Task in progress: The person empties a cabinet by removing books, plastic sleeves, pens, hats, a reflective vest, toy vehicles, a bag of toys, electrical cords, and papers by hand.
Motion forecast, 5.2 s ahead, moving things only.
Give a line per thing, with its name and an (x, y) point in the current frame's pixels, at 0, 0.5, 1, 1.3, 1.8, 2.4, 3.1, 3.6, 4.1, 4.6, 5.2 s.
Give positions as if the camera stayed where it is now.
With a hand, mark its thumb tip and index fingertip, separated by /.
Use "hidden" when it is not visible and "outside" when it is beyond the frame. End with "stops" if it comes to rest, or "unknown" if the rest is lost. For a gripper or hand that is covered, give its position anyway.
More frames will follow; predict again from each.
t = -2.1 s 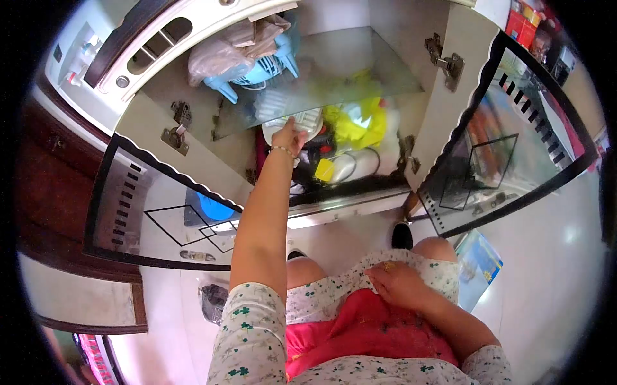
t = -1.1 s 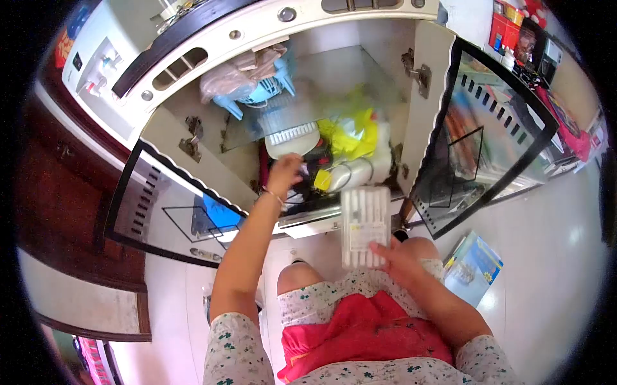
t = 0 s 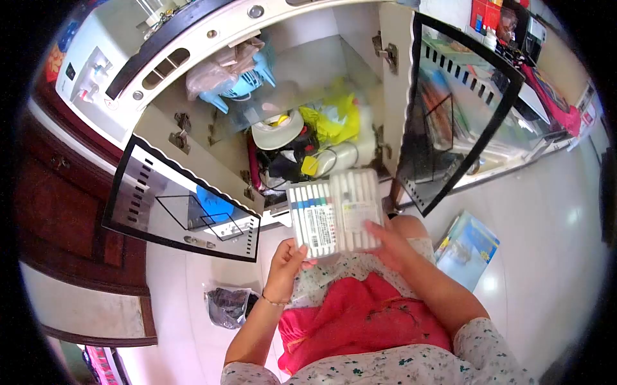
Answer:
clear marker case with yellow label: (357, 210) (427, 244) hidden (545, 89) (536, 90) stops
clear case of blue and green markers: (312, 220) (381, 262) (576, 106) (527, 84) (528, 93) stops
white sun visor: (278, 131) (278, 131) (278, 131) (278, 131) (278, 131) (278, 131) (281, 128) (324, 175) (363, 221) (368, 218) (295, 187)
left hand: (302, 247)/(305, 243) (360, 302)/(370, 275) (376, 269)/(380, 250) (375, 268)/(379, 253) (361, 268)/(366, 256) (322, 209)/(327, 202) (279, 140)/(279, 136) (305, 209)/(305, 200) (307, 243)/(321, 226) (311, 231)/(307, 212) (273, 218)/(274, 208)
right hand: (364, 223)/(358, 215) (446, 271)/(443, 231) (593, 132)/(585, 123) (546, 82)/(544, 84) (539, 96)/(545, 93) (375, 260)/(364, 248) (366, 222)/(360, 210) (373, 200)/(370, 188) (394, 179)/(368, 188) (400, 179)/(374, 182) (383, 184)/(371, 179)

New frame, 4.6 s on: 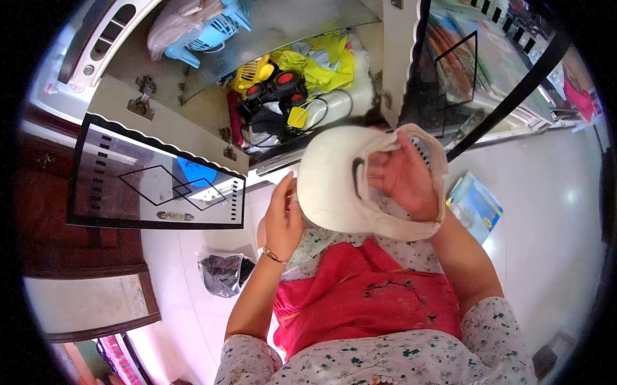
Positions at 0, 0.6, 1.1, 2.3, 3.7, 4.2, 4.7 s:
white sun visor: (366, 181) (276, 144) (319, 165) (287, 164) (290, 141) hidden hidden
left hand: (298, 196)/(292, 174) (251, 182)/(253, 170) (286, 188)/(289, 177) (245, 185)/(256, 173) (194, 189)/(210, 180) unknown
right hand: (406, 134)/(373, 136) (385, 139)/(369, 133) (339, 169)/(337, 172) (361, 148)/(354, 139) (383, 141)/(372, 133) (384, 150)/(370, 139) (384, 147)/(371, 139)

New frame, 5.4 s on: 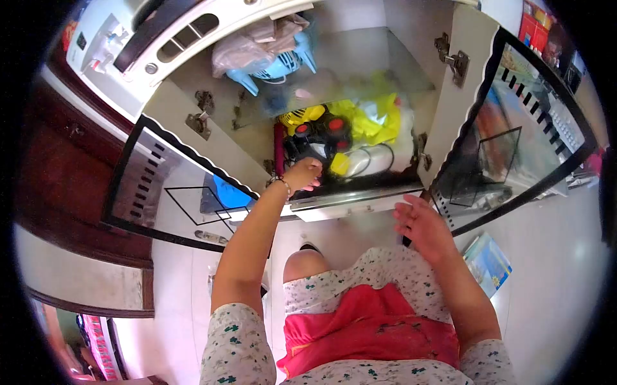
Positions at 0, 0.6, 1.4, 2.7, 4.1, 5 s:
yellow reflective vest: (368, 119) (368, 119) (368, 119) (368, 119) (397, 164) (402, 162)
left hand: (321, 170)/(322, 167) (343, 188)/(342, 188) (363, 158)/(367, 148) (362, 137)/(369, 125) (378, 204)/(388, 204) (365, 155)/(379, 139)
right hand: (417, 207)/(406, 198) (425, 206)/(412, 199) (429, 206)/(416, 200) (426, 202)/(412, 198) (412, 194)/(401, 185) (424, 192)/(408, 187)

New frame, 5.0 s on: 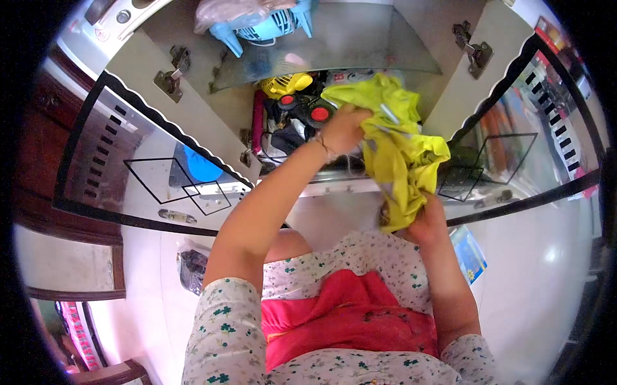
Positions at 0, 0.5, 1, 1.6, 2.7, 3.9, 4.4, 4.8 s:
yellow reflective vest: (395, 144) (401, 171) (424, 202) (324, 132) (497, 199) (83, 278) (122, 358) (188, 360)
left hand: (357, 133)/(374, 117) (393, 228)/(412, 212) (355, 237)/(356, 204) (163, 118)/(179, 99) (267, 213)/(255, 193) (56, 319)/(54, 302) (96, 361)/(95, 355) (179, 372)/(180, 371)
right hand: (418, 180)/(402, 172) (444, 180)/(425, 160) (459, 191)/(454, 170) (516, 145)/(497, 128) unknown

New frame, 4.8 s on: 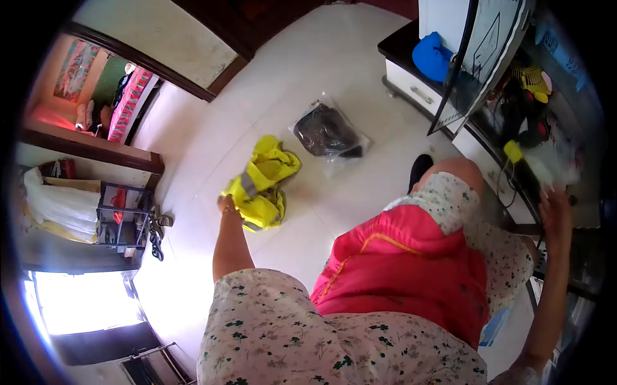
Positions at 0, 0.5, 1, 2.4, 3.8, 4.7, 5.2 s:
yellow reflective vest: (260, 185) (318, 171) stops
green toy tractor with red wheels: (525, 117) (525, 117) (525, 117) (541, 125) (536, 178) (526, 162) (526, 159)
left hand: (220, 189)/(220, 190) (403, 174)/(409, 164) (501, 170)/(508, 164) (541, 116)/(541, 103) (523, 138)/(525, 136) (505, 125)/(515, 133) (505, 125)/(516, 132)
right hand: (560, 191)/(555, 179) (536, 205)/(532, 199) (544, 209)/(539, 205) (546, 203)/(542, 201) (568, 220)/(568, 210) (557, 208)/(554, 197) (556, 208)/(552, 198)

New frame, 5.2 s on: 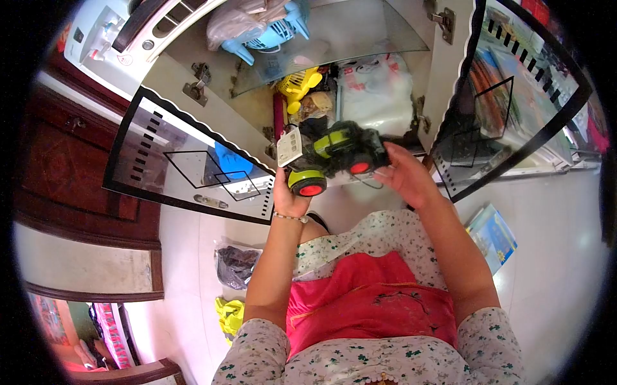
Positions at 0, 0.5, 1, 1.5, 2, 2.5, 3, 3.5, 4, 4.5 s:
green toy tractor with red wheels: (331, 155) (341, 164) (341, 191) (359, 205) (412, 228) (257, 295) (204, 272) (199, 254) (212, 283) (226, 296)
left hand: (281, 165)/(297, 153) (290, 164)/(304, 152) (303, 169)/(320, 161) (306, 171)/(327, 159) (312, 197)/(333, 175) (271, 326)/(242, 267) (178, 281)/(183, 270) (171, 271)/(176, 260) (178, 309)/(184, 269) (222, 315)/(198, 272)
right hand: (394, 150)/(385, 145) (370, 191)/(384, 146) (361, 222)/(365, 173) (374, 235)/(387, 192) (455, 229)/(453, 206) (283, 318)/(255, 276) (287, 228)/(281, 210) (310, 222)/(306, 208) (256, 286)/(245, 250) (246, 293)/(230, 264)

